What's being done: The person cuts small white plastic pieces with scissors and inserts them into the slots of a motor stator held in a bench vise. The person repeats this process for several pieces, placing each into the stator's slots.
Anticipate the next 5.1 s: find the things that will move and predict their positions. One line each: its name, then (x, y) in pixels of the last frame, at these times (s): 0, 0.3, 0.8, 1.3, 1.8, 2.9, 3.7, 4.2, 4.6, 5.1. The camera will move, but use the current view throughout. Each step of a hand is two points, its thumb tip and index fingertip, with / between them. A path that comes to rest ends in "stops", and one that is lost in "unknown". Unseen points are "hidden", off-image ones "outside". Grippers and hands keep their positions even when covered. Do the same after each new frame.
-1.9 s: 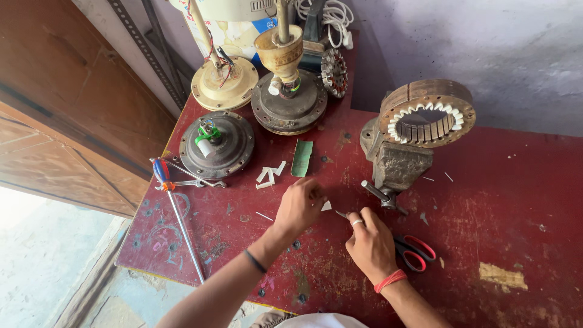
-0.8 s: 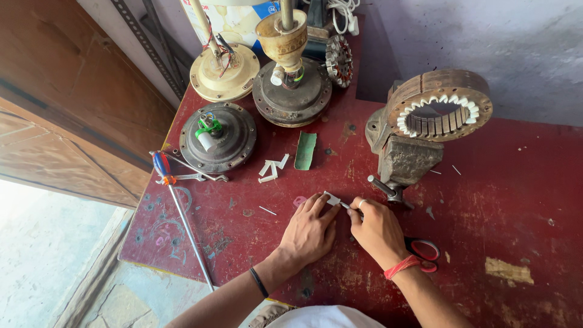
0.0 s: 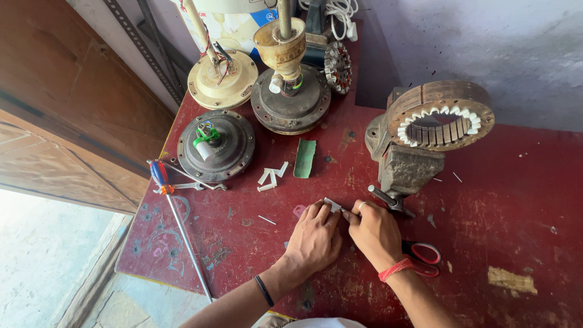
scissors with red and black handles: (404, 249) (399, 244) (402, 245) (404, 251) (400, 223) (390, 228) (405, 244) (468, 283) stops
small white plastic piece: (332, 205) (335, 205) (334, 205) (330, 201) (329, 200) (328, 199) (326, 204) (331, 211) (365, 215) (367, 218)
left hand: (337, 232)/(337, 209) (341, 229)/(338, 216) (341, 226)/(340, 215) (336, 204)/(330, 188) (326, 210)/(332, 181) (325, 208)/(323, 174) (326, 217)/(329, 195) (329, 202)/(331, 200) (361, 206)/(365, 207) (362, 215)/(366, 212)
right hand: (347, 211)/(356, 215) (348, 214)/(353, 211) (352, 212)/(357, 211) (352, 208)/(359, 212) (353, 213)/(347, 208) (351, 220)/(342, 211) (360, 226)/(353, 221) (404, 245)/(407, 232) (365, 230)/(369, 207) (369, 226)/(368, 212)

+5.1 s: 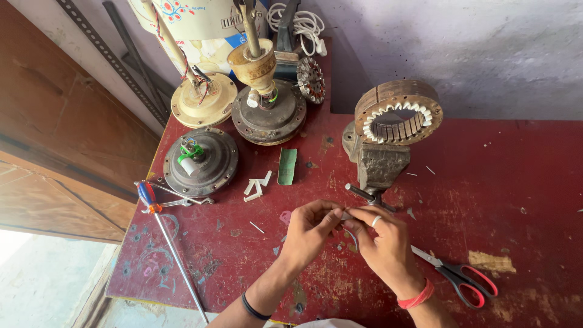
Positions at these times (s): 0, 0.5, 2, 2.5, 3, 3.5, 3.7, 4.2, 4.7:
small white plastic piece: (345, 215) (345, 209) (387, 146) (386, 147) (392, 155) (393, 157) (390, 158) (385, 150) (386, 147)
left hand: (340, 212)/(345, 211) (341, 209)/(342, 202) (319, 192)/(316, 192) stops
right hand: (348, 223)/(346, 209) (350, 214)/(351, 205) (389, 150)/(394, 152) (387, 149)/(389, 150) (387, 148)/(391, 144) (388, 146)/(391, 148) (387, 147)/(389, 148) (376, 155)/(389, 144) (377, 154)/(391, 145)

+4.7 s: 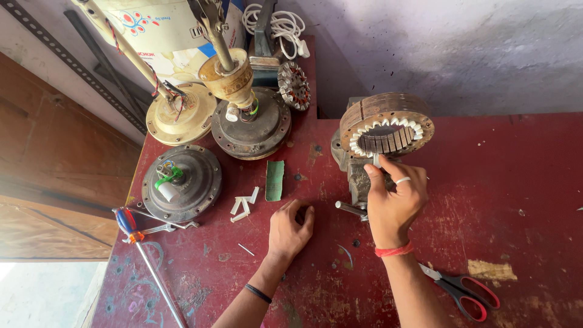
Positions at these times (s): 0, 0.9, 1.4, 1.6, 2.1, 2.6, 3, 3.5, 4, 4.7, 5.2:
left hand: (311, 209)/(307, 208) (312, 210)/(308, 209) (310, 211)/(308, 210) (311, 211)/(308, 210) (311, 210)/(308, 208) (310, 206)/(305, 204) (310, 206)/(307, 205) (309, 208)/(306, 207) (320, 173)/(314, 139) (372, 160)/(364, 112) (373, 164)/(363, 112)
right hand: (368, 168)/(381, 158) (377, 163)/(387, 159) (379, 158)/(389, 159) (378, 159)/(388, 160) (399, 168)/(430, 116) (376, 158)/(380, 127) (377, 159)/(378, 128) (374, 158)/(380, 129) (378, 156)/(385, 128) stops

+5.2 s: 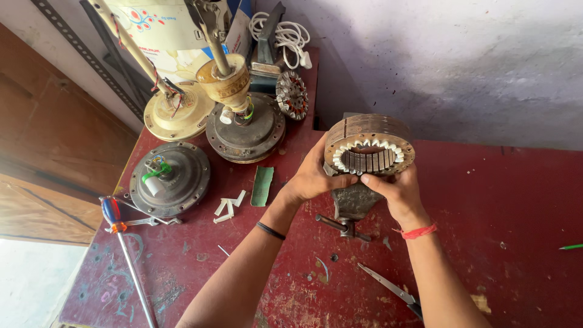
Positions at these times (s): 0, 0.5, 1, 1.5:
scissors with red and black handles: (409, 301) (409, 301) (409, 301) (374, 292)
left hand: (356, 183)/(352, 129) (357, 180)/(350, 133) (254, 229)/(244, 208) (231, 225)/(228, 222)
right hand: (363, 178)/(370, 149) (362, 175)/(371, 151) (384, 263)/(398, 238) (363, 288)/(364, 283)

